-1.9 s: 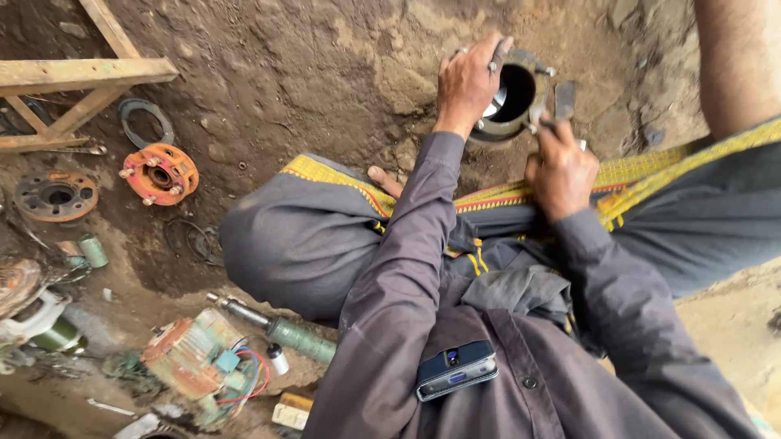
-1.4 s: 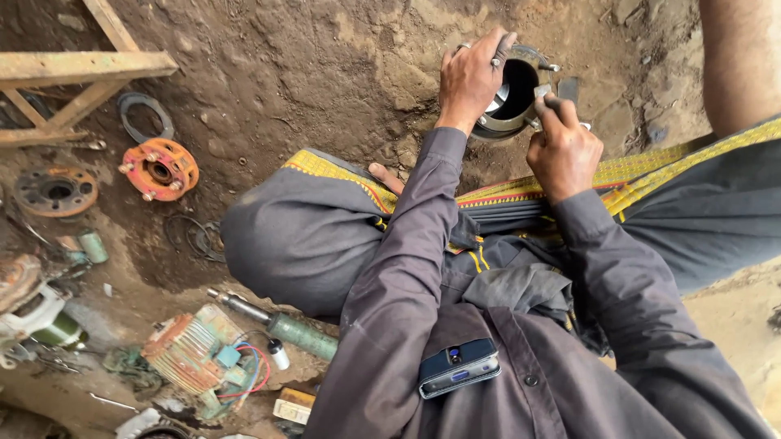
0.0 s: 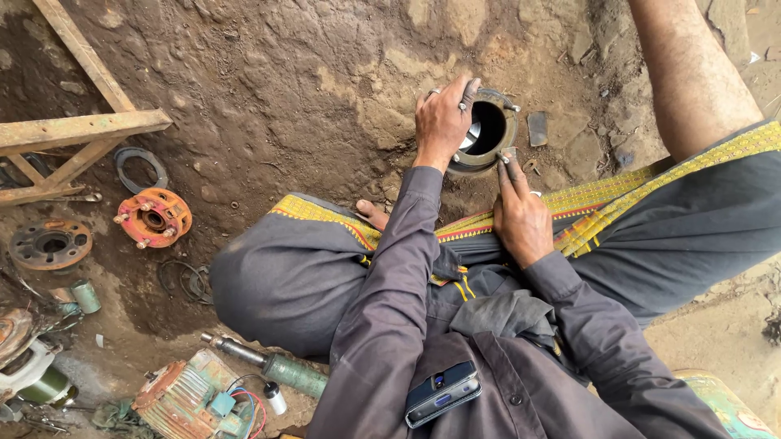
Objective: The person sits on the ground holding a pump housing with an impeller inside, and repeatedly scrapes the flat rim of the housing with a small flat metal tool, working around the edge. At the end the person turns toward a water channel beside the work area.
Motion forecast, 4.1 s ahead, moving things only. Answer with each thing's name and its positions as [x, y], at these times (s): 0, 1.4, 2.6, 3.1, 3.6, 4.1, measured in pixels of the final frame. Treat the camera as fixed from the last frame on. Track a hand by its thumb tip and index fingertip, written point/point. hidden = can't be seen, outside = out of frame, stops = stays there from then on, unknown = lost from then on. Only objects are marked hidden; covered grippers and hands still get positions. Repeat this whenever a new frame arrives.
small flat metal scraper: [508, 154] [507, 154] [509, 147] [506, 147] [510, 132] [510, 123]
right hand: [504, 197]/[503, 162] [510, 208]/[506, 163] [523, 192]/[508, 158] [530, 185]/[508, 155] [527, 184]/[509, 147] [527, 176]/[509, 136]

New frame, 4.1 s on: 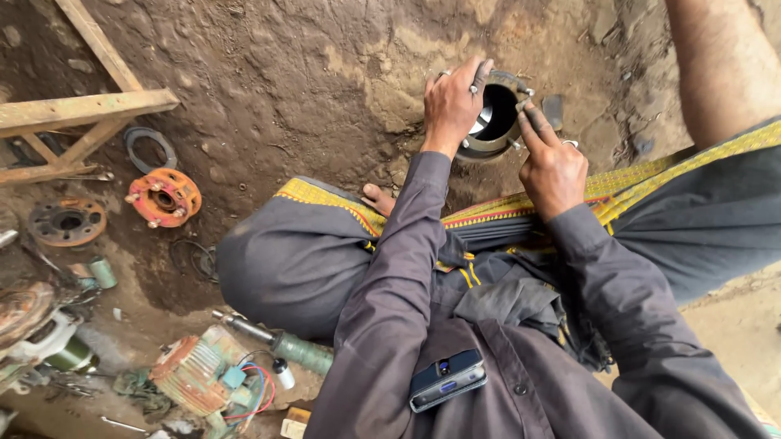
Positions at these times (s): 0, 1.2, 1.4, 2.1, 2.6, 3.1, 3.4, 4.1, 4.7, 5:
small flat metal scraper: [524, 106] [517, 100] [518, 101] [511, 96] [516, 101] [507, 93] [516, 100] [531, 131] [520, 139] [521, 123]
right hand: [538, 162]/[521, 121] [541, 143]/[515, 110] [543, 144]/[515, 111] [536, 138]/[509, 107] [537, 145]/[514, 110] [533, 142]/[509, 104] [534, 144]/[510, 104] [546, 179]/[530, 137] [527, 189]/[521, 143] [526, 175]/[522, 131]

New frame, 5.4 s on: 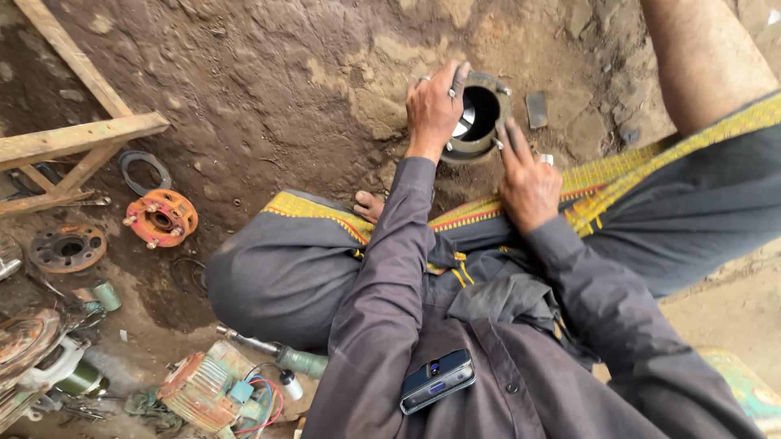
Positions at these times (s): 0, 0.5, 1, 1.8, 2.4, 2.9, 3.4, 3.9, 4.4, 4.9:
small flat metal scraper: [504, 122] [521, 123] [507, 136] [496, 132] [516, 114] [505, 119] [514, 123] [513, 125] [504, 127] [502, 131]
right hand: [513, 173]/[504, 127] [535, 165]/[520, 128] [521, 180]/[509, 140] [550, 133]/[508, 130] [568, 120]/[524, 117] [527, 130]/[513, 118] [531, 131]/[517, 124] [531, 130]/[520, 125] [503, 156]/[504, 134] [503, 152]/[506, 129]

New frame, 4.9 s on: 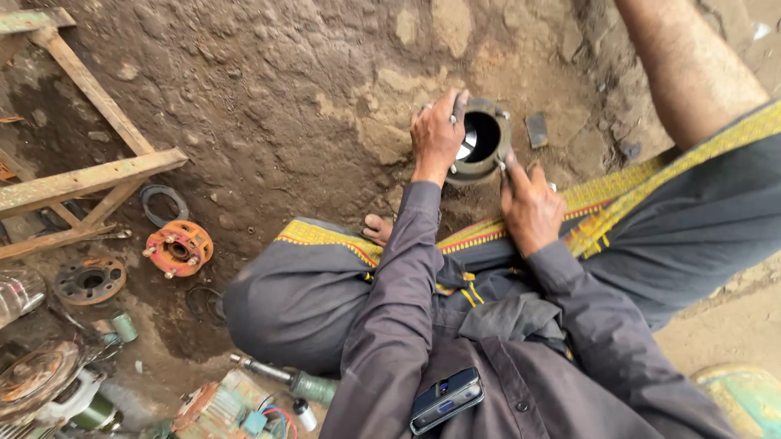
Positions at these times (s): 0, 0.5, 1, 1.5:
small flat metal scraper: [504, 152] [507, 150] [504, 118] [503, 109]
right hand: [507, 173]/[508, 150] [509, 170]/[509, 147] [511, 158]/[510, 137] [513, 142]/[514, 126]

